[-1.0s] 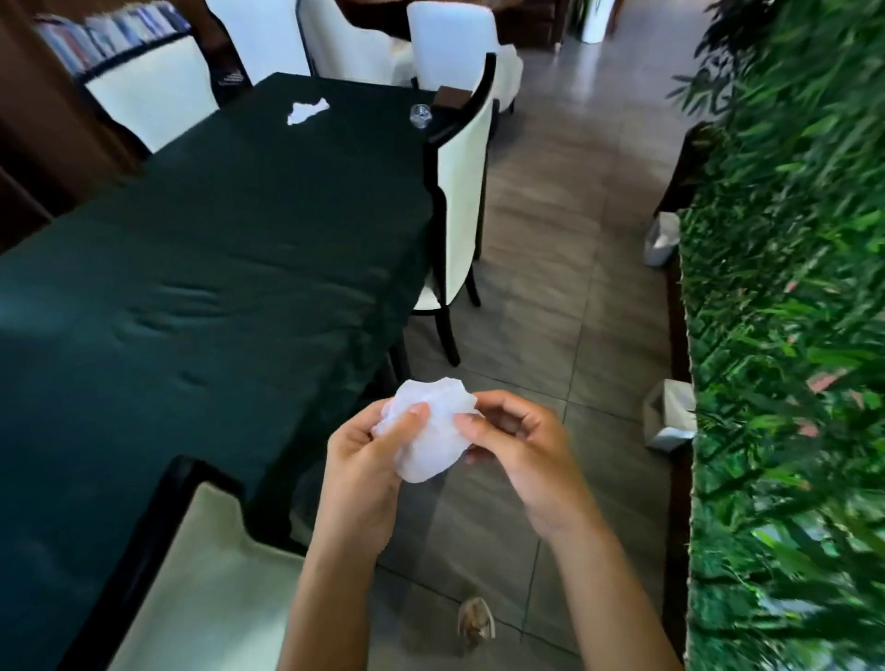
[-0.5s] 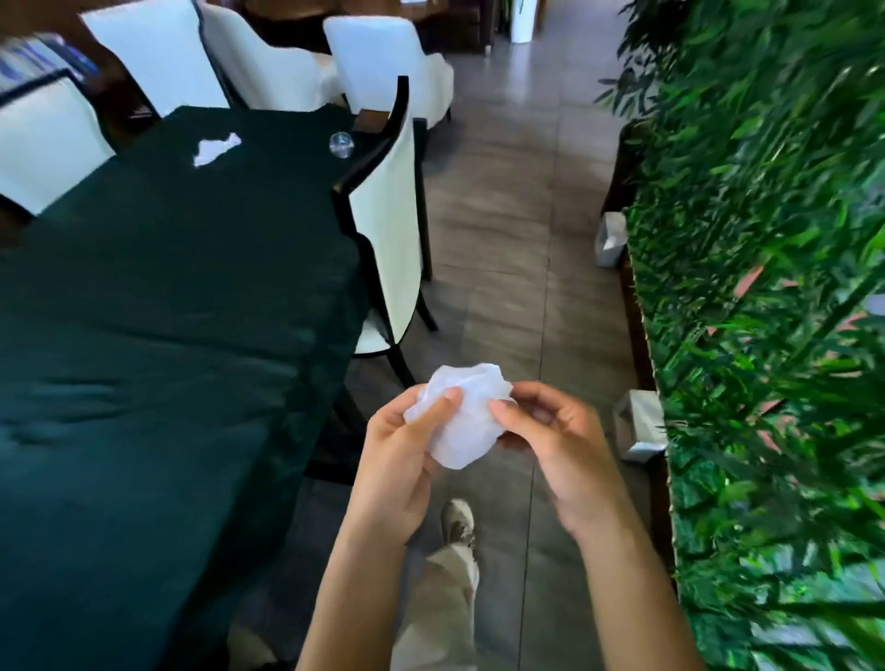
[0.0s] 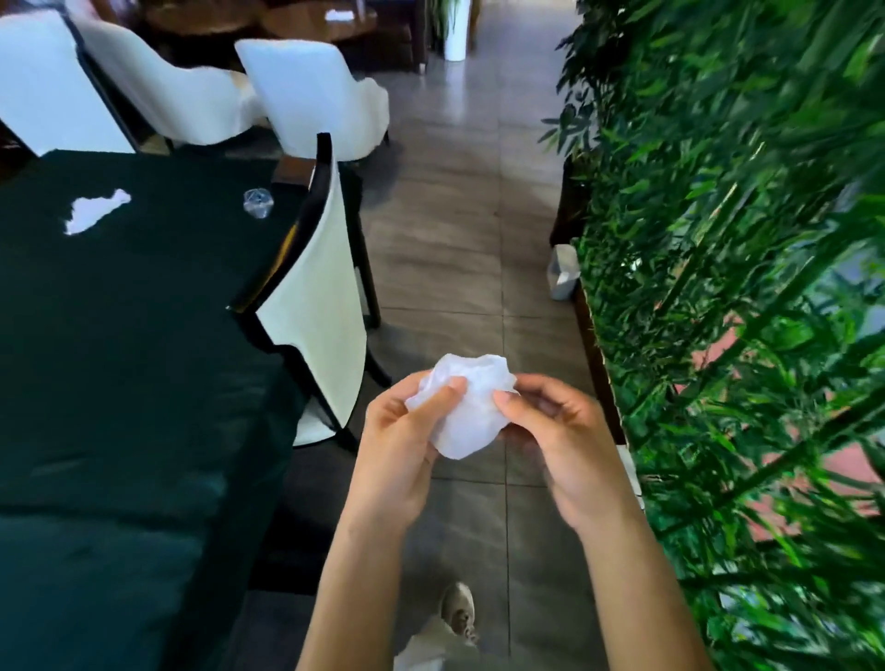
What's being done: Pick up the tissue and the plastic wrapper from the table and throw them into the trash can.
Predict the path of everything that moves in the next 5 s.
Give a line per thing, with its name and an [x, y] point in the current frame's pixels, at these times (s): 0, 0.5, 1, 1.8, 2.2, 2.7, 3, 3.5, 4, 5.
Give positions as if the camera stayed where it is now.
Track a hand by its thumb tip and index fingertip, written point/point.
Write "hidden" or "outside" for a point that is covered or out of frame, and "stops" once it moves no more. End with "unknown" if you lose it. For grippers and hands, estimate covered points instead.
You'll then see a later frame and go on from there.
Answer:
white crumpled tissue: [466, 403] [485, 277] [482, 154] [352, 79] [250, 108] [201, 152] [189, 163] [149, 146] [114, 165] [70, 171]
clear plastic wrapper: [257, 203] [257, 203] [257, 203] [257, 203] [257, 205] [257, 207] [211, 177] [138, 138] [107, 163] [55, 172]
left hand: [453, 382]/[469, 381] [476, 265]/[487, 270] [470, 148]/[474, 161] [344, 76]/[350, 89] [242, 104]/[251, 111] [193, 154]/[200, 152] [184, 169]/[187, 159] [130, 145]/[140, 144] [110, 167]/[108, 159] [72, 169]/[65, 172]
right hand: [493, 399]/[495, 386] [510, 268]/[508, 258] [498, 140]/[497, 128] [362, 71]/[356, 53] [287, 114]/[282, 110] [256, 204]/[272, 203] [212, 173]/[207, 174] [135, 128]/[121, 127] [98, 151]/[93, 178] [106, 204]/[103, 209]

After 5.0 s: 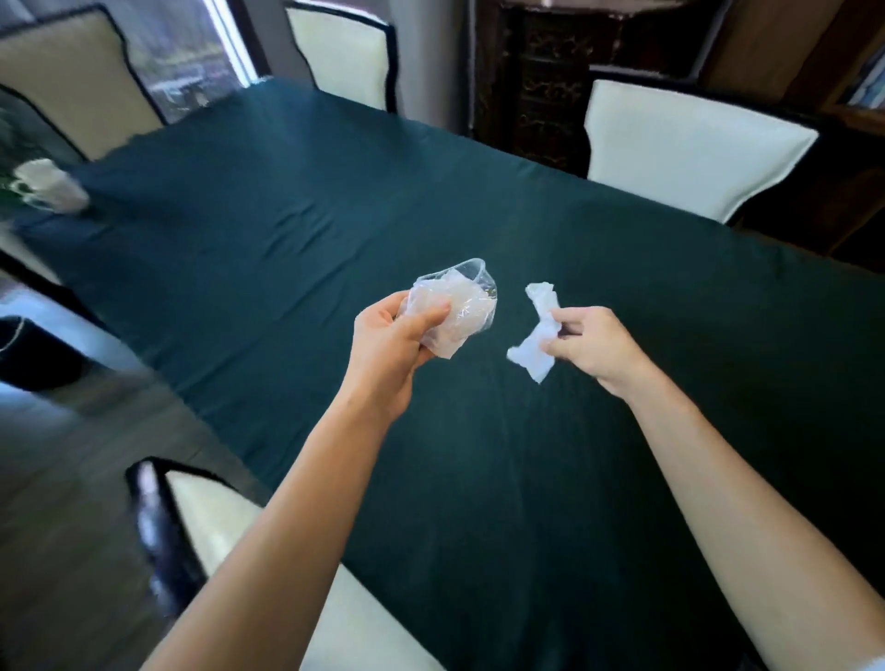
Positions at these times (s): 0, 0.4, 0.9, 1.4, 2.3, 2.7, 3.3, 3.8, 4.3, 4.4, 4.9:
white crumpled tissue: [448, 313] outside hidden hidden hidden hidden hidden hidden hidden hidden hidden
clear plastic wrapper: [458, 297] outside outside outside outside outside outside outside outside outside outside
white crumpled tissue: [538, 333] [42, 565] outside outside outside outside outside outside outside outside outside
left hand: [444, 314]/[449, 308] outside outside outside outside outside outside outside outside outside outside
right hand: [550, 352]/[554, 349] [52, 530]/[47, 527] outside outside outside outside outside outside outside outside outside

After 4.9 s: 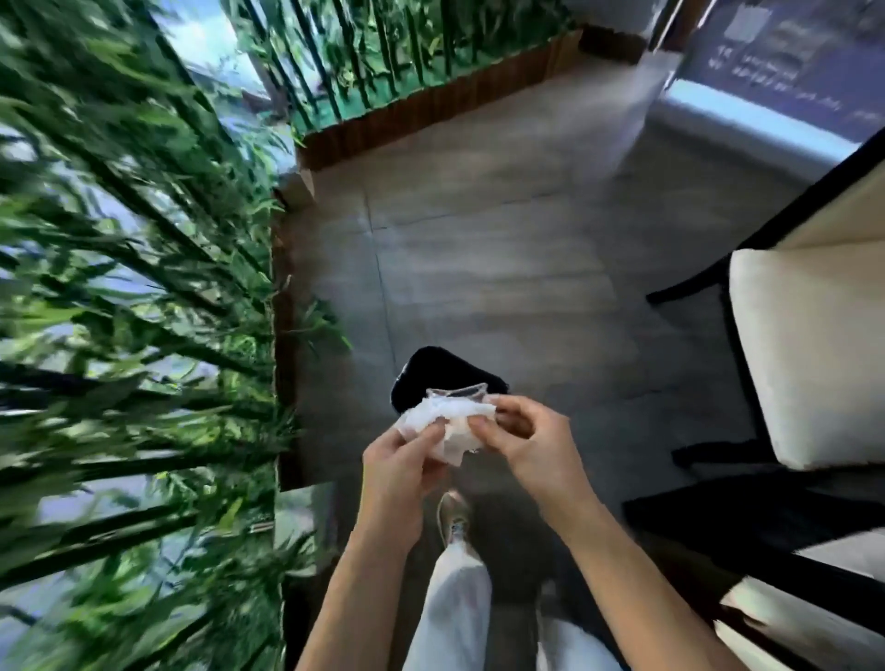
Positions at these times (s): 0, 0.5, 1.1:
white crumpled tissue: [448, 419] [454, 401] hidden
left hand: [442, 434]/[452, 430] [451, 403]/[451, 401] [446, 365]/[431, 371]
right hand: [472, 423]/[482, 401] [465, 402]/[467, 397] [473, 385]/[472, 376]

